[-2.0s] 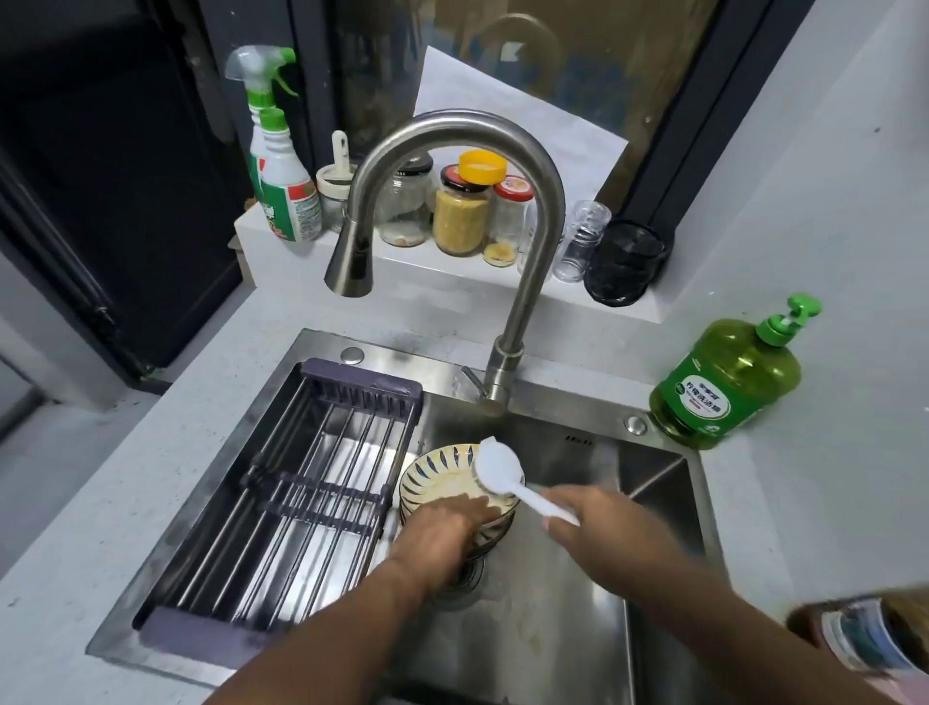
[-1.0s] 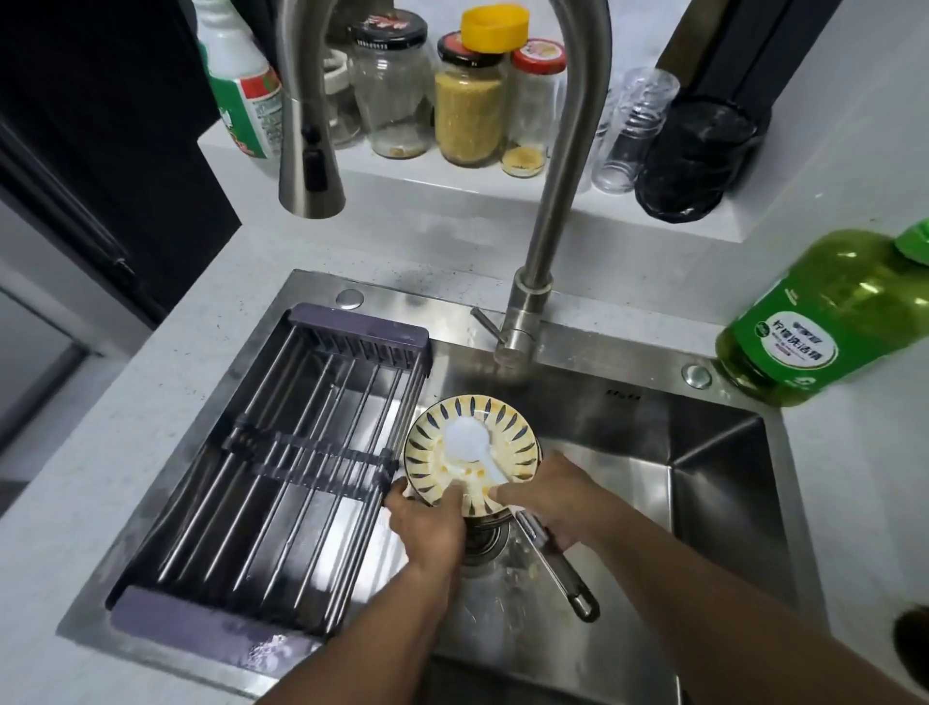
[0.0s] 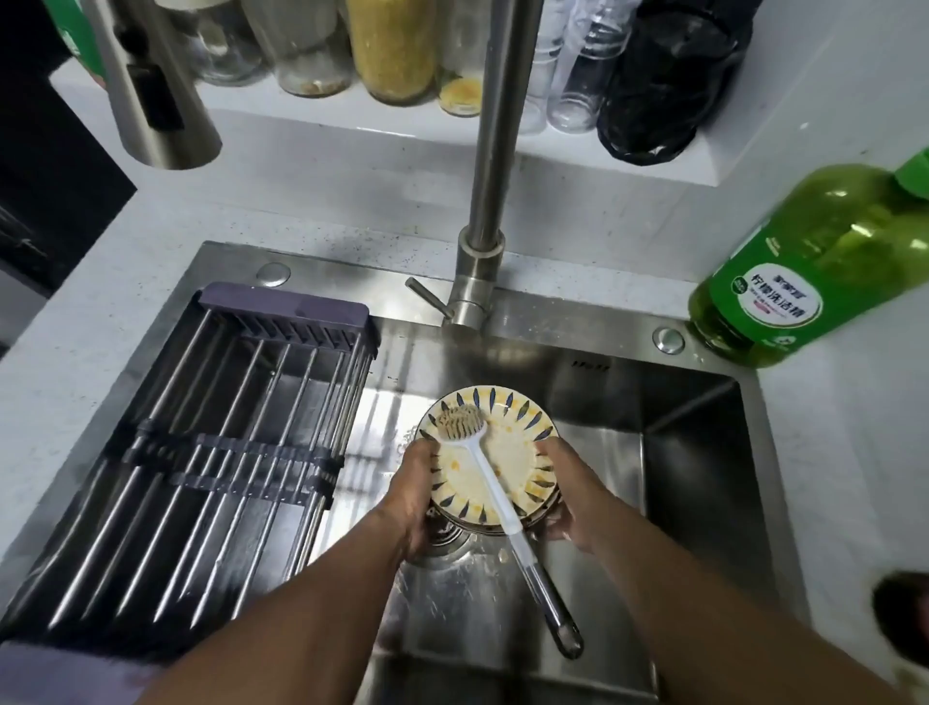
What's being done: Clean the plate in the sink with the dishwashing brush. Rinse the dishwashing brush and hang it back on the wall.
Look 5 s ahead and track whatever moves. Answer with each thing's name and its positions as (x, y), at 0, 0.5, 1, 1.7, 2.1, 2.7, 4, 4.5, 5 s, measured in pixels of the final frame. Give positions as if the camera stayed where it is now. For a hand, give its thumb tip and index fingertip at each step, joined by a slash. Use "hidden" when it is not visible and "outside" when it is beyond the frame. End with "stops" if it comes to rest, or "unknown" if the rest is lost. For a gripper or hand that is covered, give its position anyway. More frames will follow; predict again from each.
white dish brush with dark handle: (508, 519) (592, 560) (625, 569) (557, 516) (556, 523) (556, 499) (461, 456) (457, 493) (483, 565)
white plate with blue-striped rim: (489, 454) (583, 489) (613, 528) stops
stack of blue-striped plates: (492, 520) (566, 554) (583, 567) stops
curved steel faucet spout: (504, 94) (504, 94) (504, 94) (504, 94) (504, 94) (504, 94) outside outside outside
thin steel faucet lever: (428, 297) (428, 297) (428, 297) (428, 297) (430, 297) (427, 312) (413, 315) stops
left hand: (435, 447)/(466, 467) (531, 458)/(514, 450) (549, 499)/(522, 458) (371, 364)/(381, 315) (416, 261)/(419, 279) (403, 282)/(412, 299) (174, 343)/(223, 237) (205, 307)/(279, 323) (365, 435)/(404, 460)
right hand: (530, 441)/(520, 460) (630, 497)/(601, 521) (639, 514)/(685, 503) (540, 521)/(524, 506) (533, 525)/(535, 545) (541, 505)/(521, 516) (427, 473)/(435, 464) (411, 511)/(444, 501) (470, 553)/(497, 586)

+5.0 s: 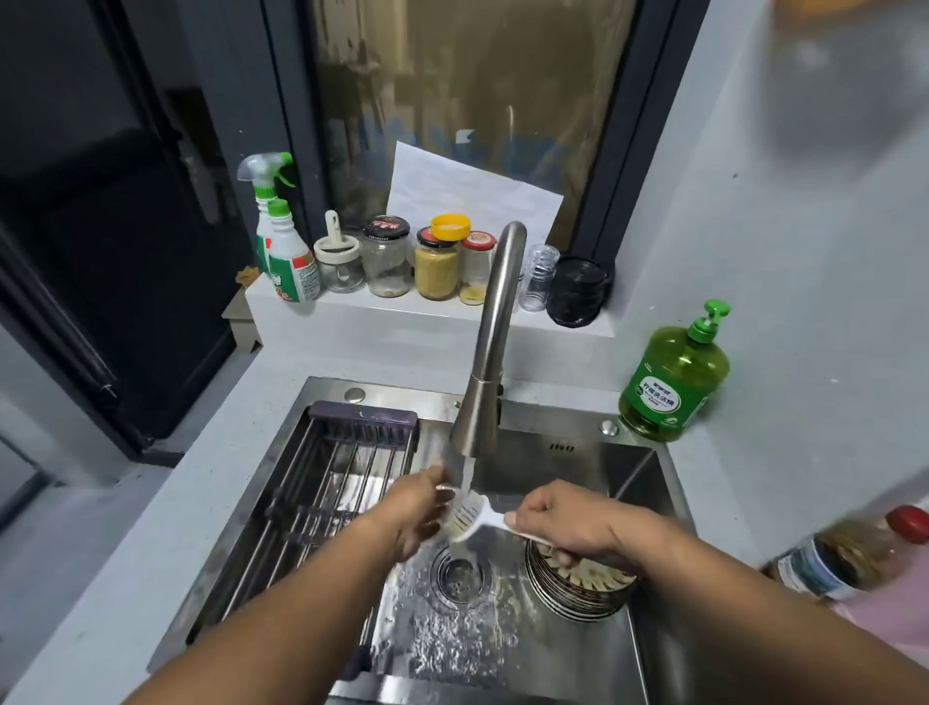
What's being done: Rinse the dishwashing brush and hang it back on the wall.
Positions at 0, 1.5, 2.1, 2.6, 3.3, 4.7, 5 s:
white dish brush with dark handle: (511, 525) (499, 503) (455, 523) (454, 513) (443, 475) (466, 509) (487, 503)
left hand: (443, 466)/(461, 483) (478, 484)/(474, 469) (443, 455)/(453, 459) (477, 524)/(464, 457) (413, 411)/(420, 421) (467, 555)/(467, 557) (483, 548)/(485, 563)
right hand: (504, 517)/(519, 537) (486, 519)/(479, 499) (456, 499)/(464, 482) (446, 450)/(455, 471) (444, 499)/(449, 511) (471, 452)/(471, 464) (490, 466)/(494, 463)

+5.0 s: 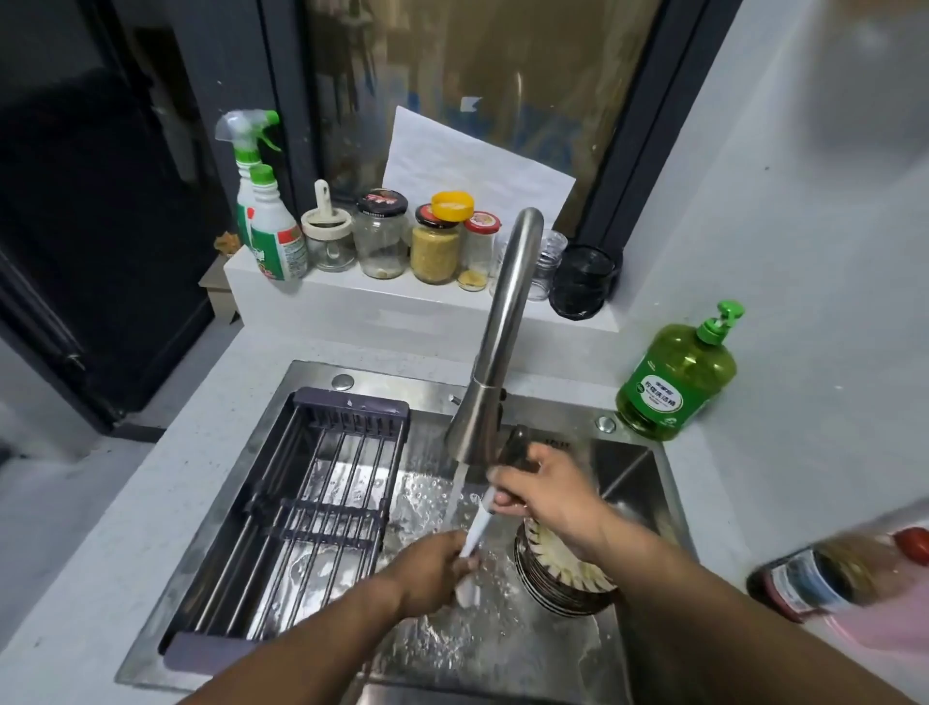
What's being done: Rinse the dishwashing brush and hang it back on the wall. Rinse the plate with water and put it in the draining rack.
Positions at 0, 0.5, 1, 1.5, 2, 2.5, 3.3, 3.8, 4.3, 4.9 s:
white dish brush with dark handle: (485, 509) (533, 532) (583, 458) (655, 411) outside outside outside outside hidden hidden
left hand: (478, 554)/(480, 569) (425, 542)/(438, 522) (589, 483)/(601, 456) (662, 410)/(669, 395) outside unknown
right hand: (491, 472)/(495, 468) (559, 493)/(564, 492) (567, 426)/(604, 408) (649, 351)/(672, 335) outside unknown

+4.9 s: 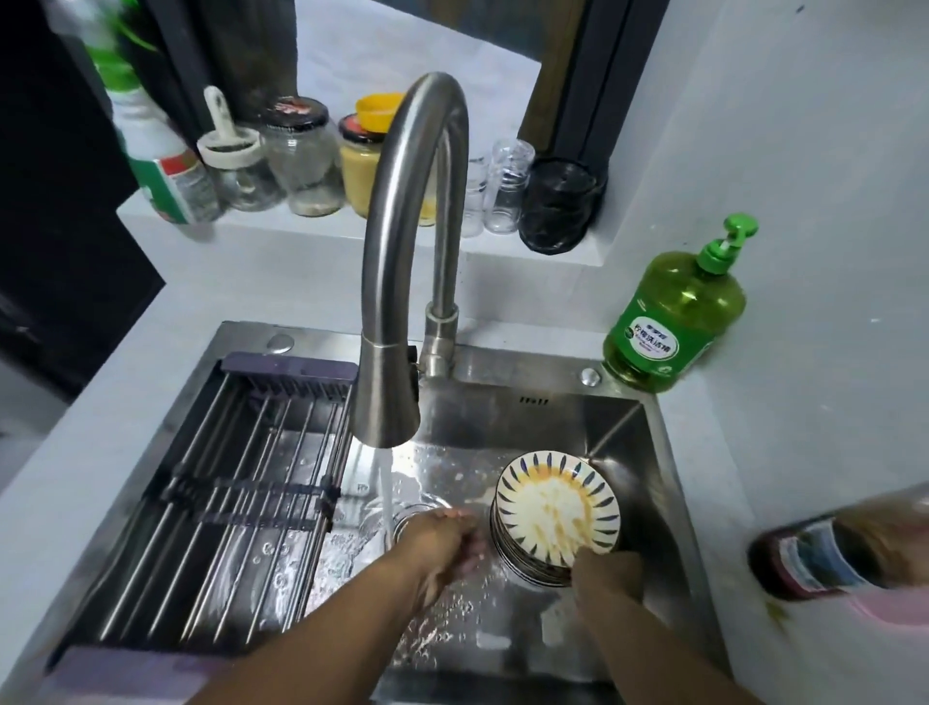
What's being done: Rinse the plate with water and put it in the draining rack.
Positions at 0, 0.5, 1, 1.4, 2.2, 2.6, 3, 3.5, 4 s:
white plate with blue-striped rim: (557, 507) (556, 507) (554, 504) (505, 506) (428, 544) (404, 535) (412, 502) (420, 515) (414, 542)
left hand: (470, 522)/(478, 526) (507, 516)/(518, 509) (506, 525)/(514, 509) (474, 547)/(475, 517) (386, 575)/(390, 553) (355, 535)/(355, 538) (335, 485)/(395, 509) (351, 486)/(398, 493) (364, 530)/(363, 539)
right hand: (580, 553)/(589, 557) (599, 556)/(600, 540) (594, 536)/(596, 539) (566, 524)/(570, 515) (553, 544)/(566, 537) (462, 496)/(467, 463) (348, 550)/(338, 506) (375, 514)/(388, 463) (468, 585)/(443, 565)

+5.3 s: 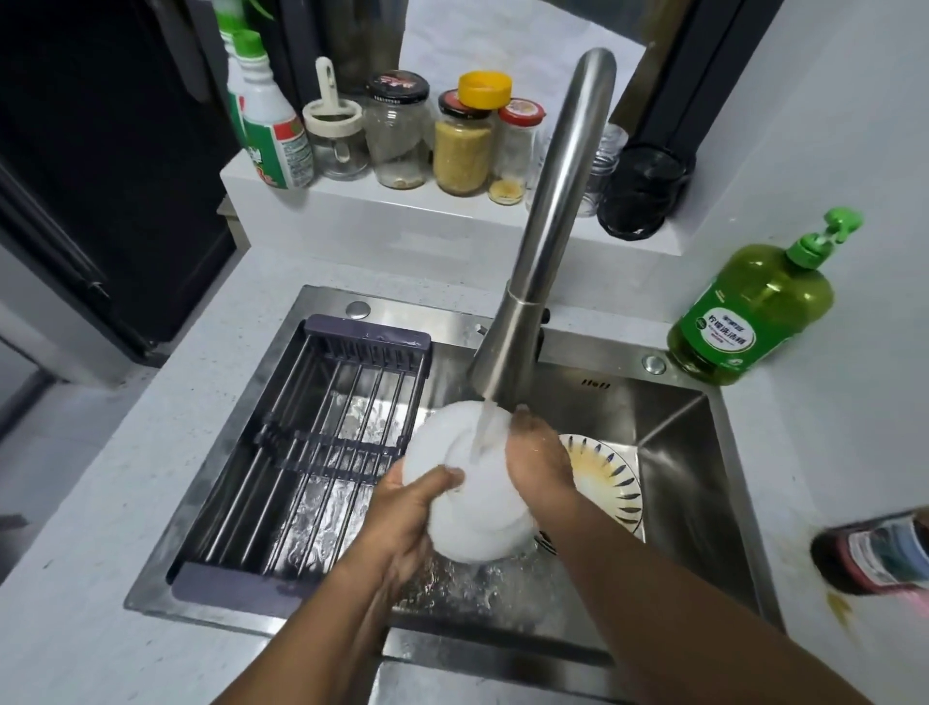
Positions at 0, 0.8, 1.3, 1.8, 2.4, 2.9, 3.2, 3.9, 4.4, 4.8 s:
white plate with blue-striped rim: (473, 481) (485, 456) (470, 453) (477, 467) (481, 455) (469, 459) (471, 468) (460, 449) (474, 470) (466, 457)
left hand: (462, 483)/(442, 457) (458, 422)/(461, 428) (461, 432)/(453, 427) (463, 463)/(445, 452) (466, 393)/(521, 446) (425, 436)/(408, 437) (425, 441)/(427, 465) (441, 473)/(425, 447) (418, 425)/(428, 422) (420, 422)/(448, 462)
right hand: (525, 410)/(517, 422) (570, 388)/(550, 421) (518, 401)/(520, 406) (509, 396)/(508, 435) (479, 458)/(484, 482) (501, 493)/(493, 467) (522, 467)/(522, 469) (496, 480)/(492, 493) (427, 466)/(411, 444) (478, 416)/(495, 439)

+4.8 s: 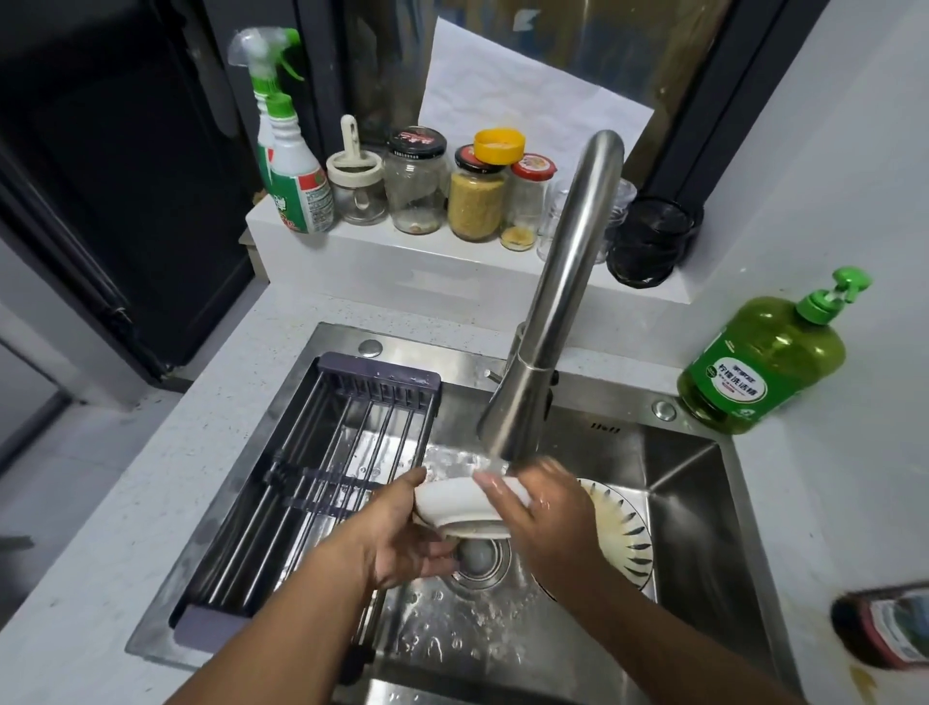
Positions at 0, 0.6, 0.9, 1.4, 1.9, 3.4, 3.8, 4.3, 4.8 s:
white plate with blue-striped rim: (473, 506) (457, 551) (454, 522) (478, 504) (487, 499) (503, 537) (494, 497) (458, 490) (436, 500)
left hand: (428, 467)/(454, 507) (465, 566)/(453, 518) (452, 514)/(443, 501) (443, 470)/(433, 486) (449, 437)/(488, 479) (490, 463)/(481, 452) (474, 528)/(486, 536) (429, 491)/(419, 485) (406, 507)/(405, 485)
right hand: (486, 468)/(503, 491) (431, 475)/(442, 446) (475, 471)/(510, 466) (516, 435)/(510, 469) (444, 519)/(446, 516) (516, 464)/(510, 465) (555, 483)/(551, 485) (511, 477)/(507, 495) (482, 498)/(482, 485)

